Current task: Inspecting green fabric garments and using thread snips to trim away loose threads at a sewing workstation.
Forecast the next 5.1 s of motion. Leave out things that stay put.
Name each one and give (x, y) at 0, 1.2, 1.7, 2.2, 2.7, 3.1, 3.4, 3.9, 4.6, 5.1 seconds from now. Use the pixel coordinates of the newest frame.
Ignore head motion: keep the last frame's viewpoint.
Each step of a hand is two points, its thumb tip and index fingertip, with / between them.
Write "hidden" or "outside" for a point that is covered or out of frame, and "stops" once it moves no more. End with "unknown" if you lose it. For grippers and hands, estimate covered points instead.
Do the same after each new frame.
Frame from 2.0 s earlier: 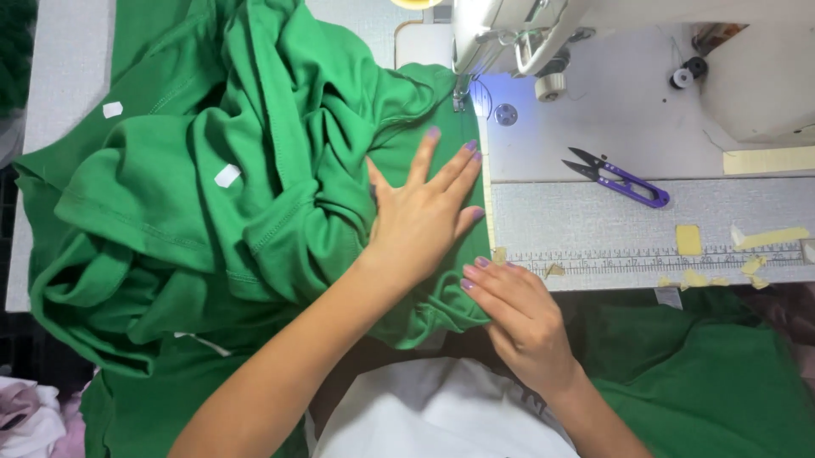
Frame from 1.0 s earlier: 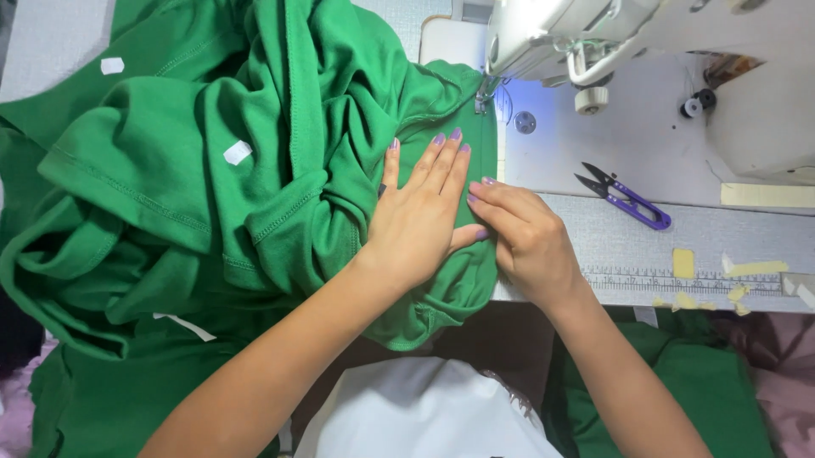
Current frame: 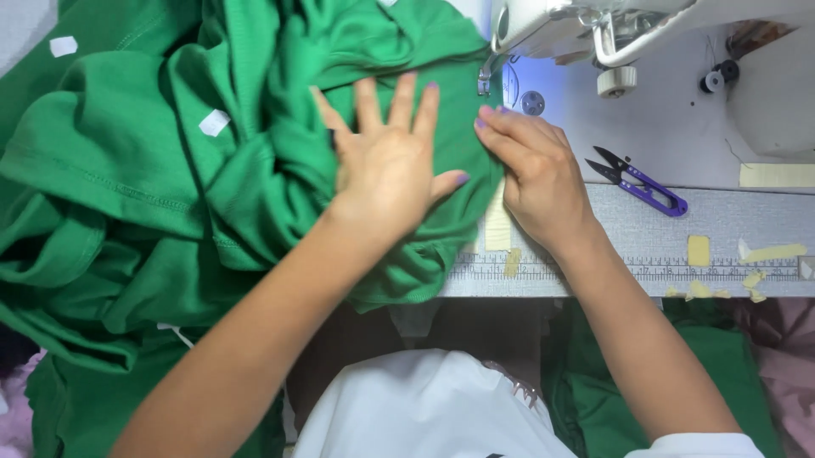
green T-shirt: (280, 146) (296, 143) (292, 144) (295, 146) (289, 145) (289, 143) (290, 140) (300, 125) (291, 147) (290, 146)
left hand: (469, 177)/(432, 83) (490, 209)/(488, 134) (478, 207)/(482, 156) (525, 186)/(520, 138) (484, 214)/(474, 134) (486, 223)/(470, 132) (487, 221)/(469, 128) (500, 163)/(472, 73) (475, 291)/(450, 263) (172, 157)/(139, 109)
right hand: (497, 150)/(476, 125) (493, 289)/(485, 280) (494, 287)/(484, 281) (501, 290)/(482, 289) (498, 295)/(480, 281) (498, 205)/(477, 194) (498, 200)/(481, 192) (513, 153)/(486, 135) (476, 212)/(462, 204) (548, 231)/(530, 227)

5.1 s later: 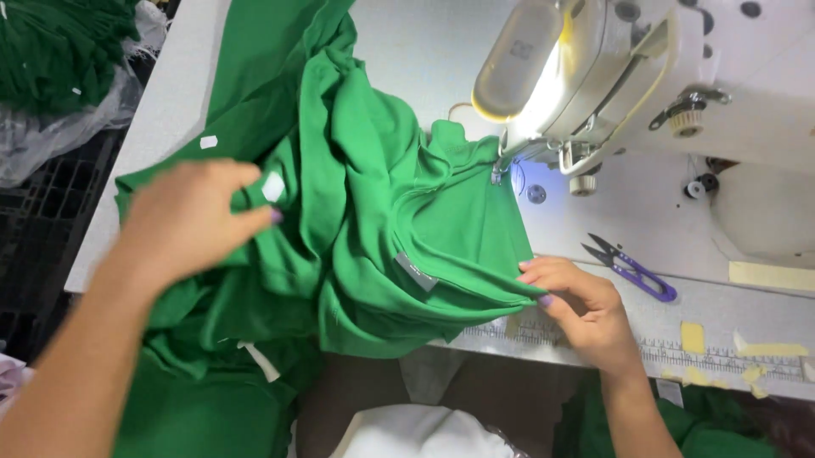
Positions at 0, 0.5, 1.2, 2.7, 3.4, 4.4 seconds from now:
green T-shirt: (350, 210) (327, 122) (321, 167) (336, 182) (334, 184) (334, 190)
left hand: (271, 210)/(256, 178) (66, 126)/(85, 94) (444, 359)/(434, 370) (492, 243)/(503, 216) (502, 261)/(505, 213) (501, 276)/(495, 215)
right hand: (540, 294)/(526, 289) (514, 298)/(508, 294) (501, 290)/(489, 284) (493, 338)/(478, 326) (499, 342)/(483, 332) (498, 346)/(483, 332)

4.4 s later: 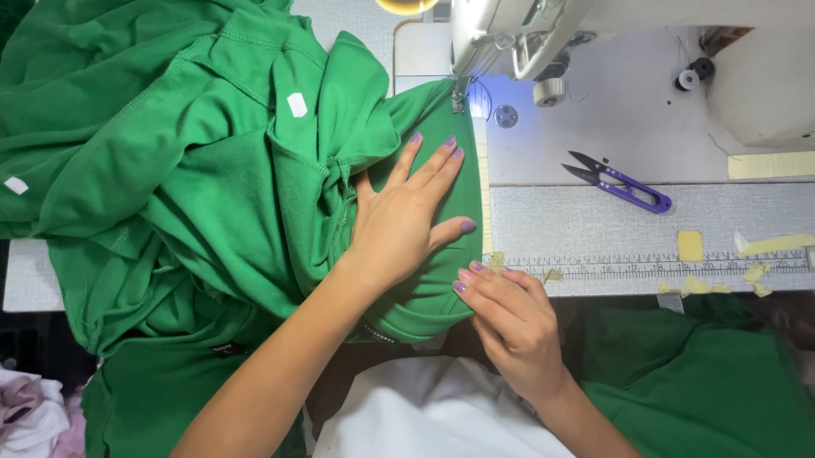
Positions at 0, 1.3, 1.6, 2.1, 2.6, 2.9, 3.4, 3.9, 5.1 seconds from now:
green T-shirt: (261, 159) (262, 132) (245, 134) (246, 156) (250, 156) (262, 164) (258, 164) (267, 152) (252, 154)
left hand: (473, 224)/(458, 156) (463, 189)/(447, 109) (443, 182)/(413, 113) (442, 342)/(438, 358) (462, 193)/(462, 153) (475, 200)/(466, 152) (474, 206)/(454, 148) (476, 179)/(454, 119) (475, 167)/(466, 130)
right hand: (477, 300)/(458, 290) (472, 173)/(454, 173) (481, 162)/(449, 142) (480, 198)/(448, 183) (467, 265)/(456, 252) (479, 274)/(468, 257) (481, 186)/(461, 173) (477, 163)/(463, 150) (477, 241)/(461, 227)

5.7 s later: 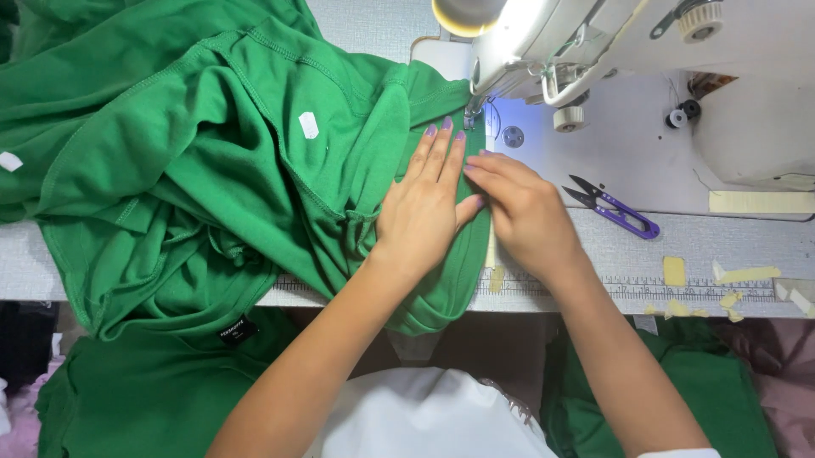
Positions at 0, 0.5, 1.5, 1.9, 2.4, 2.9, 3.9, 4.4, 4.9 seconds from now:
green T-shirt: (261, 146) (266, 154) (289, 147) (295, 158) (296, 158) (299, 162) (286, 156) (254, 222) (268, 230)
purple thread snips: (613, 209) (613, 209) (613, 209) (613, 209) (613, 209) (613, 209) (605, 208) (523, 218) (489, 254)
left hand: (480, 200)/(461, 139) (477, 205)/(456, 139) (496, 168)/(462, 100) (499, 167)/(462, 100) (499, 162)/(457, 91) (500, 163)/(470, 89) (487, 164)/(447, 80) (462, 303)/(419, 200) (464, 304)/(418, 201)
right hand: (489, 193)/(466, 179) (485, 189)/(461, 173) (725, 200)/(725, 163) (773, 218)/(770, 206) (813, 204)/outside (762, 216)/(789, 218) (585, 202)/(596, 184) (508, 229)/(500, 197) (459, 262)/(466, 249)

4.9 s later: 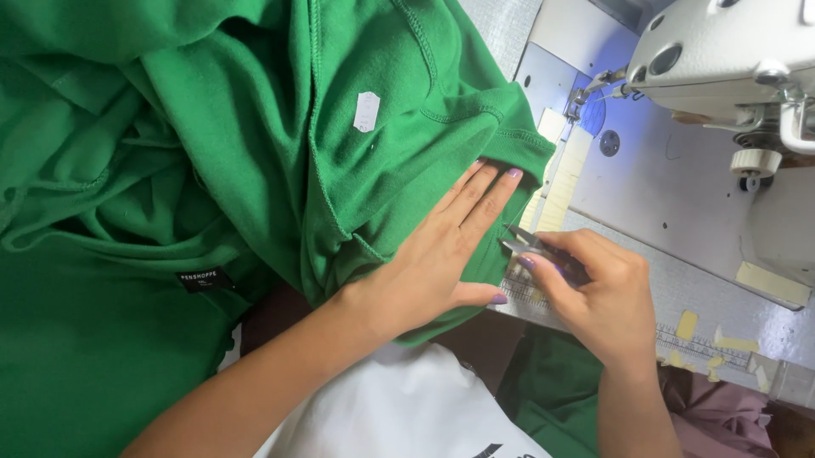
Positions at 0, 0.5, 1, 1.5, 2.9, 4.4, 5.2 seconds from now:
green T-shirt: (312, 146) (313, 145) (297, 125) (298, 84) (304, 135) (311, 147) (311, 150)
purple thread snips: (553, 258) (538, 266) (612, 285) (519, 293) (555, 292) (558, 309) (543, 306)
left hand: (510, 303)/(518, 178) (500, 303)/(515, 173) (469, 240)/(486, 261) (453, 228)/(451, 269) (514, 283)/(498, 282) (502, 267)/(494, 274) (492, 261)/(487, 268)
right hand: (527, 259)/(537, 246) (509, 269)/(521, 257) (609, 282)/(601, 266) (534, 270)/(488, 256) (530, 280)/(528, 315) (538, 288)/(550, 276) (522, 289)/(540, 272)

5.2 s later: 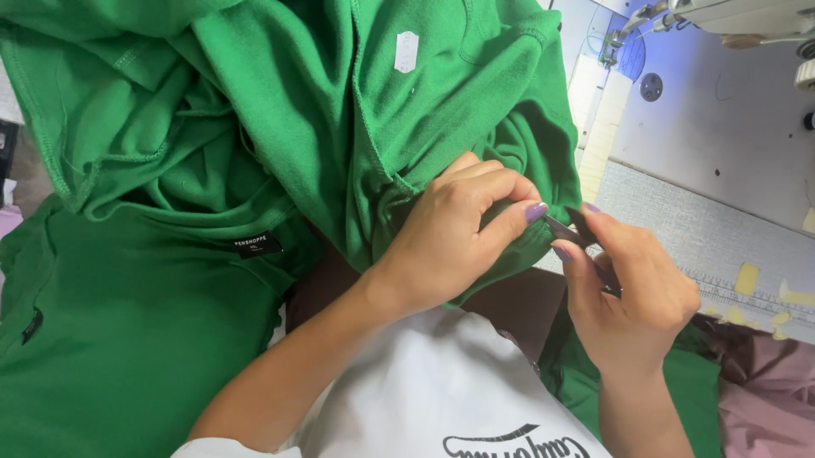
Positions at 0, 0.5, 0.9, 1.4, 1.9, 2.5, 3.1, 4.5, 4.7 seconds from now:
green T-shirt: (350, 108) (354, 110) (360, 112) (361, 117) (363, 119) (362, 123) (362, 121) (367, 127) (367, 129)
purple thread snips: (591, 251) (601, 251) (599, 255) (601, 254) (596, 245) (595, 242) (624, 242) (595, 253) (585, 251)
left hand: (535, 206)/(531, 215) (552, 196)/(527, 206) (553, 202)/(532, 207) (553, 204)/(533, 209) (549, 199)/(532, 208) (535, 200)/(527, 216) (537, 206)/(529, 218) stops
right hand: (568, 236)/(586, 218) (573, 244)/(587, 225) (574, 237)/(591, 226) (575, 235)/(591, 222) (565, 230)/(588, 219) (565, 223)/(584, 216) (603, 227)/(629, 219) (570, 252)/(587, 202) (562, 239)/(573, 217)

